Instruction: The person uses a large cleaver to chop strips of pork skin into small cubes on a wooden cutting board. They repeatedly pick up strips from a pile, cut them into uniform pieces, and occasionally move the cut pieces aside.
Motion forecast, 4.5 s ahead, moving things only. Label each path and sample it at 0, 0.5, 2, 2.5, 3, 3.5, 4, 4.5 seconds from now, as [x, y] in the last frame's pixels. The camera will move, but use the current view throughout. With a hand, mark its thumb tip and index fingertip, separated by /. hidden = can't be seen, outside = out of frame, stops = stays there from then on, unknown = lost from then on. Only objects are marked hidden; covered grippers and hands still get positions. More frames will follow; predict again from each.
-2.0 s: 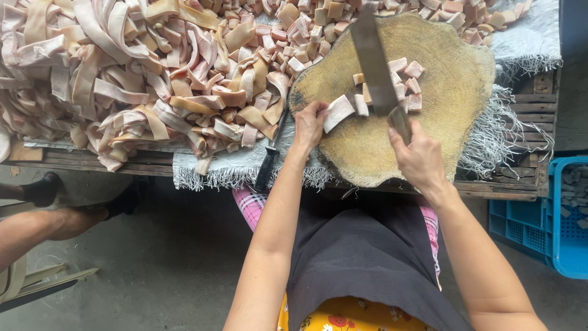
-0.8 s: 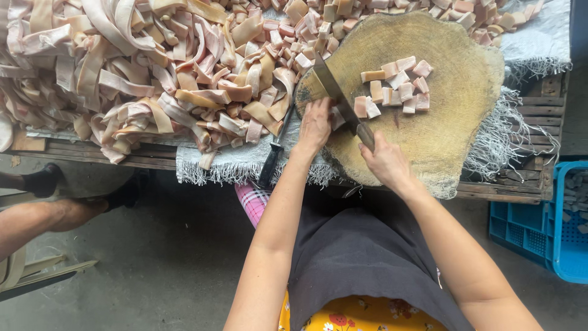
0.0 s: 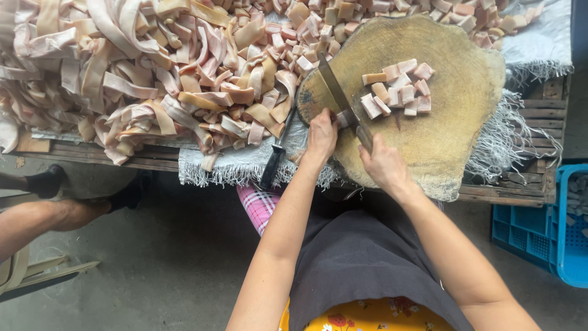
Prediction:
large cleaver: [341, 98] [384, 72] [422, 112] [438, 111] [434, 110] [431, 104] [385, 92] [354, 94]
short pale pork skin strip: [341, 120] hidden [356, 74] [356, 57] stops
long curved pale pink pork skin strip: [289, 87] [289, 87] [289, 87] [289, 87] [275, 91] [301, 91] [333, 126] [335, 119]
left hand: [336, 119]/[333, 115] [328, 116]/[325, 103] [340, 80]/[336, 62] [279, 115]/[269, 103] [267, 102]/[273, 100] [283, 86]/[287, 78] [309, 133]/[306, 125] [310, 134]/[309, 126]
right hand: [359, 145]/[373, 143] [397, 141]/[405, 138] [417, 165]/[427, 167] [425, 162]/[435, 165] [421, 161]/[432, 165] [420, 161]/[432, 163] [401, 150]/[413, 147] [371, 142]/[386, 137]

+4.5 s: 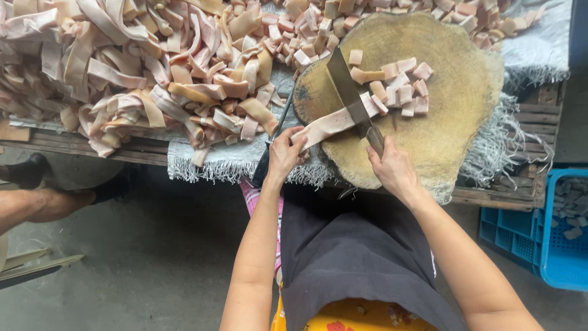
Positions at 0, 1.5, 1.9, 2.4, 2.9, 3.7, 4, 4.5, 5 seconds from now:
large cleaver: [352, 97] [385, 67] [356, 86] [346, 95] [412, 59] [389, 59] [351, 96] [344, 85] [387, 62]
left hand: [306, 137]/[304, 128] [306, 129]/[304, 121] [308, 128]/[308, 118] [308, 123]/[307, 113] [320, 122]/[319, 113] [318, 120]/[313, 115] [314, 120]/[312, 115] [323, 116]/[321, 113] [319, 111]/[319, 104]
right hand: [368, 147]/[383, 142] [385, 139]/[401, 130] [375, 135]/[386, 138] [367, 140]/[382, 133] [405, 128]/[421, 122] [385, 133]/[397, 126] [372, 145]/[380, 147] [362, 142]/[374, 136] [393, 132]/[403, 124]

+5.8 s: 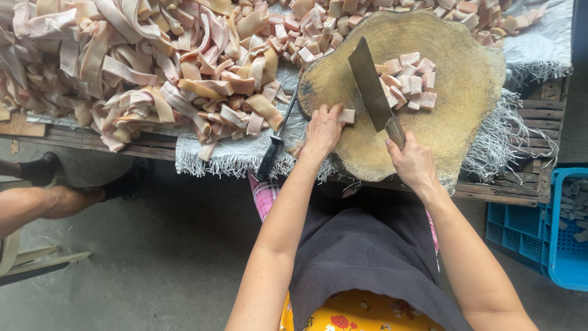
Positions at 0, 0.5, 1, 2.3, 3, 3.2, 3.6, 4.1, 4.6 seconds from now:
large cleaver: [373, 90] [360, 72] [386, 77] [403, 92] [404, 53] [386, 53] [397, 57] [370, 88] [358, 90]
long pale pork skin strip with red patch: hidden hidden hidden [258, 65] [342, 107] [341, 110] [336, 113] [337, 111] [343, 110]
left hand: [341, 123]/[340, 107] [343, 118]/[338, 104] [292, 124]/[280, 113] [278, 95]/[262, 71] [318, 120]/[313, 106] [311, 117]/[308, 107] [312, 119]/[310, 111] [316, 117]/[315, 109] [326, 113]/[324, 109]
right hand: [388, 140]/[401, 140] [375, 133]/[389, 123] [395, 140]/[401, 146] [417, 142]/[431, 143] [412, 129]/[424, 125] [392, 127]/[407, 118] [408, 117]/[420, 115] [388, 134]/[401, 133] [374, 136]/[389, 132]

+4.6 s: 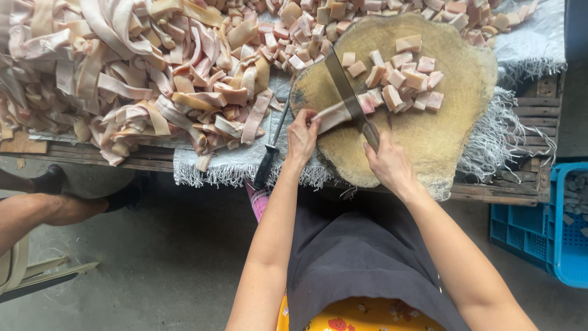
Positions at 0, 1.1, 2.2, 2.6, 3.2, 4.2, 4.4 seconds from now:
large cleaver: [347, 95] [380, 57] [367, 90] [327, 87] [320, 78] [387, 35] [359, 61]
long pink pork skin strip: [255, 118] [255, 118] [249, 115] [258, 109] [262, 97] [337, 107] [334, 110]
left hand: [318, 119]/[315, 115] [330, 118]/[329, 112] [249, 130]/[234, 122] [257, 125]/[244, 119] [251, 102]/[247, 100] [310, 118]/[306, 111] [309, 118]/[305, 112]
right hand: [365, 140]/[380, 135] [389, 131]/[400, 128] [387, 137]/[401, 132] [352, 137]/[356, 120] [323, 136]/[337, 101] [400, 124]/[412, 117] [371, 125]/[386, 119]

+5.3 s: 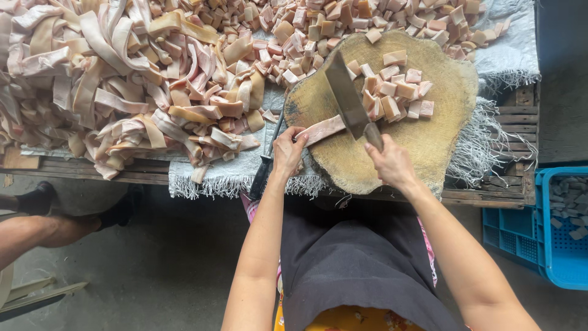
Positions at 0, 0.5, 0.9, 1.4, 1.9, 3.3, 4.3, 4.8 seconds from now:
large cleaver: [349, 99] [334, 104] [358, 61] [345, 104] [330, 111] [330, 83] [312, 59] [311, 62]
wide tan and white pork skin strip: [256, 90] [256, 90] [256, 90] [256, 90] [256, 90] [251, 84] [262, 119] [252, 107]
left hand: [306, 136]/[303, 131] [310, 135]/[306, 132] [313, 131]/[312, 127] [314, 130]/[313, 126] [320, 129]/[317, 127] [247, 98]/[235, 88] [262, 128]/[263, 125] [258, 116]/[251, 103]
right hand: [367, 147]/[374, 148] [354, 148]/[367, 146] [366, 131]/[374, 125] [363, 149]/[373, 150] [351, 155]/[363, 150] [349, 125]/[368, 114] [330, 100]/[345, 98] [330, 103]/[345, 104]

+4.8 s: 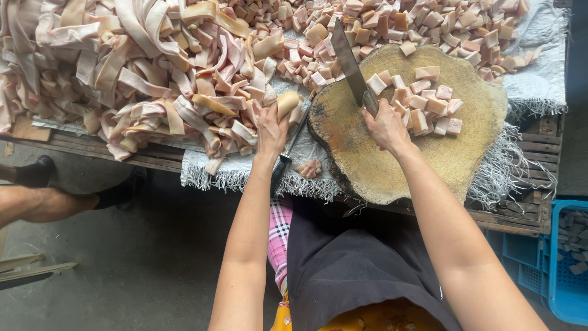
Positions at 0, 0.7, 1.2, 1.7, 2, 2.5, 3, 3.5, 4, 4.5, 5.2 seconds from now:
large cleaver: [351, 66] [417, 104] [409, 103] [419, 66] [375, 105] [364, 106] [390, 67] [390, 72] [354, 102] [399, 26] outside
wide tan and white pork skin strip: [286, 104] [356, 132] [351, 131] [358, 128] [350, 131] [357, 127] [352, 127] [351, 127] [346, 125] [353, 124] [349, 112]
left hand: [289, 113]/[283, 100] [318, 131]/[318, 119] [333, 136]/[326, 126] [334, 129]/[331, 129] [331, 131]/[328, 129] [338, 127]/[335, 126] [340, 127]/[337, 125] [340, 125]/[339, 118] [346, 123]/[345, 116] [349, 129]/[339, 119] [340, 116]/[329, 110]
right hand: [364, 110]/[377, 113] [421, 151]/[434, 155] [413, 153]/[427, 154] [411, 142]/[420, 137] [392, 154]/[402, 153] [378, 150]/[391, 146] [388, 135]/[395, 136] [396, 140]/[404, 137] [373, 148]/[382, 149] [430, 101]/[414, 106] [457, 58]/[450, 61]

